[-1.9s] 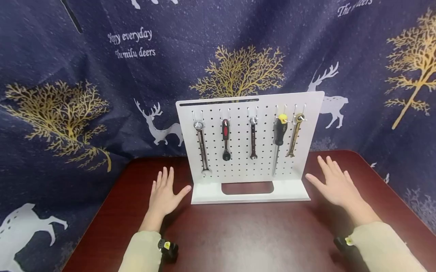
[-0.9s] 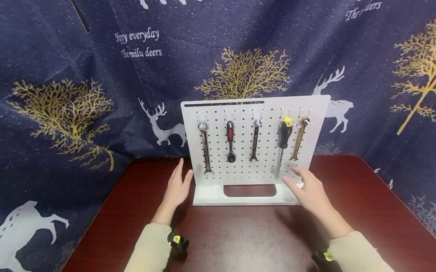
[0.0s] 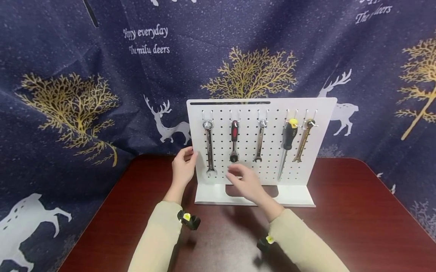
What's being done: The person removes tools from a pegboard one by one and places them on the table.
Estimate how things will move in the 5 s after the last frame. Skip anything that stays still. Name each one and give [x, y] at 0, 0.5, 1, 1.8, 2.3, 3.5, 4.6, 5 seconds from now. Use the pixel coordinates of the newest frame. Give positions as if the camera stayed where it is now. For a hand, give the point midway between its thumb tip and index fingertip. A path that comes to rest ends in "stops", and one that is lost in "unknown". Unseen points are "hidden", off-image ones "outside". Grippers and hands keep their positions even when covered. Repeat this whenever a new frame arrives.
large silver combination wrench: [210, 149] [210, 149] [204, 149] [209, 156] [208, 160] [238, 168] [280, 172] [294, 172]
right hand: [226, 171] [208, 161] [203, 161] [205, 177] [206, 177] [235, 184] [276, 185] [290, 184]

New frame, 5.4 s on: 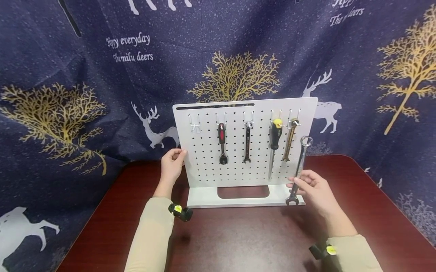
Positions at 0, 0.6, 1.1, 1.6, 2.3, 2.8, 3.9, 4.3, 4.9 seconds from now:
large silver combination wrench: [299, 171] [313, 173] [319, 177] [320, 183] [318, 191] [314, 195] [313, 198] stops
right hand: [296, 180] [311, 179] [316, 180] [316, 183] [316, 190] [313, 193] [311, 196] [313, 198] [316, 198]

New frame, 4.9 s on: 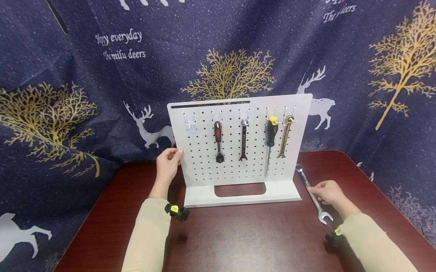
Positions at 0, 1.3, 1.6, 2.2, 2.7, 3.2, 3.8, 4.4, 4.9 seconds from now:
right hand: [311, 194] [311, 176] [302, 170] [279, 163] [256, 158] [235, 153] [220, 148] [216, 151] [216, 160]

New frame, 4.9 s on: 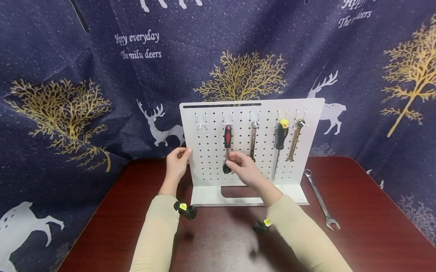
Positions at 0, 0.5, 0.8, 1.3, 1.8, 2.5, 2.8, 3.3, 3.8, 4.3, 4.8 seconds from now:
ratchet with red and black handle: [228, 148] [227, 149] [225, 149] [226, 149] [230, 157] [257, 162] [271, 164] [294, 169] [312, 176] [327, 180] [331, 184]
right hand: [225, 160] [223, 162] [220, 161] [222, 162] [227, 170] [253, 173] [268, 174] [290, 177] [308, 183] [326, 184] [331, 188]

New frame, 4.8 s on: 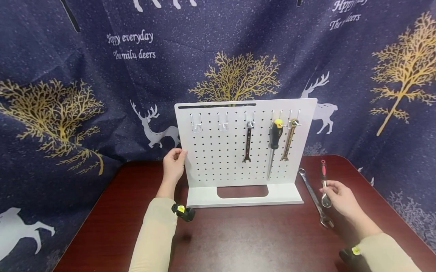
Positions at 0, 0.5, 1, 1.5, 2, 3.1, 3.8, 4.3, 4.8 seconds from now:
ratchet with red and black handle: [324, 182] [323, 185] [321, 186] [320, 189] stops
right hand: [324, 186] [324, 189] [323, 190] [323, 192] [322, 192] [312, 182] [283, 171] [266, 162] [252, 151]

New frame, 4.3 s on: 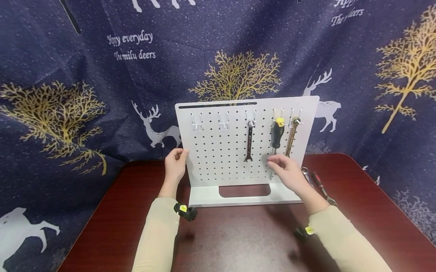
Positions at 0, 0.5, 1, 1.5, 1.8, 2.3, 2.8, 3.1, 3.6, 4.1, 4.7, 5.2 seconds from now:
small silver combination wrench: [249, 141] [249, 141] [246, 142] [250, 146] [252, 148] [254, 151] [256, 152] [262, 153] [275, 160] [288, 168] [307, 175] [327, 179]
right hand: [267, 161] [253, 150] [245, 151] [248, 157] [250, 160] [252, 165] [254, 165] [259, 166] [272, 172] [288, 180] [305, 186] [327, 188]

